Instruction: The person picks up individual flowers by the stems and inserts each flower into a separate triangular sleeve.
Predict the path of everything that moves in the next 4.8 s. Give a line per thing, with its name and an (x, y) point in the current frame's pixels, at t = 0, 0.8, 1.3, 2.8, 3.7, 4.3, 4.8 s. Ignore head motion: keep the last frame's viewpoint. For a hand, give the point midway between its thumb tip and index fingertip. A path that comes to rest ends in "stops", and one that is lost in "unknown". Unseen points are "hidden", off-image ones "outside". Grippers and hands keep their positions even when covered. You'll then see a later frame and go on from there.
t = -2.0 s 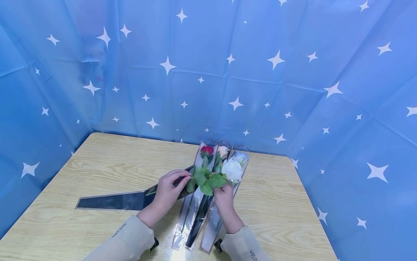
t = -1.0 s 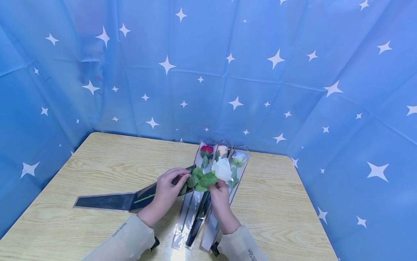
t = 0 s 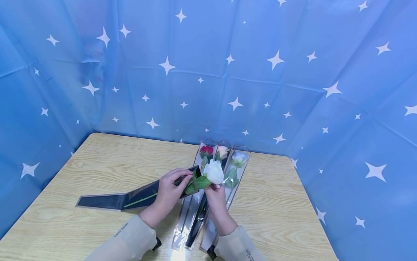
white rose with green stem: (188, 186) (186, 185) (186, 184) (182, 185) (170, 181) (163, 181) (159, 180)
black triangular flower sleeve: (143, 196) (143, 194) (142, 194) (143, 188) (143, 185) (145, 183) (145, 181)
left hand: (197, 175) (193, 172) (191, 171) (196, 175) (193, 170) (195, 167) (195, 165)
right hand: (209, 177) (211, 176) (218, 179) (213, 186) (206, 187) (199, 184) (201, 182)

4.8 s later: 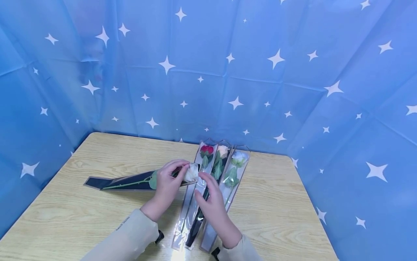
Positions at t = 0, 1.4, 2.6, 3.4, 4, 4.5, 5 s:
white rose with green stem: (158, 180) (154, 178) (162, 175) (173, 167) (178, 154) (180, 151) (181, 159)
black triangular flower sleeve: (145, 181) (150, 178) (157, 174) (167, 171) (175, 160) (179, 163) (179, 174)
left hand: (194, 165) (198, 167) (167, 160) (168, 161) (171, 153) (174, 155) (175, 161)
right hand: (201, 182) (199, 191) (205, 184) (212, 164) (186, 170) (192, 163) (192, 169)

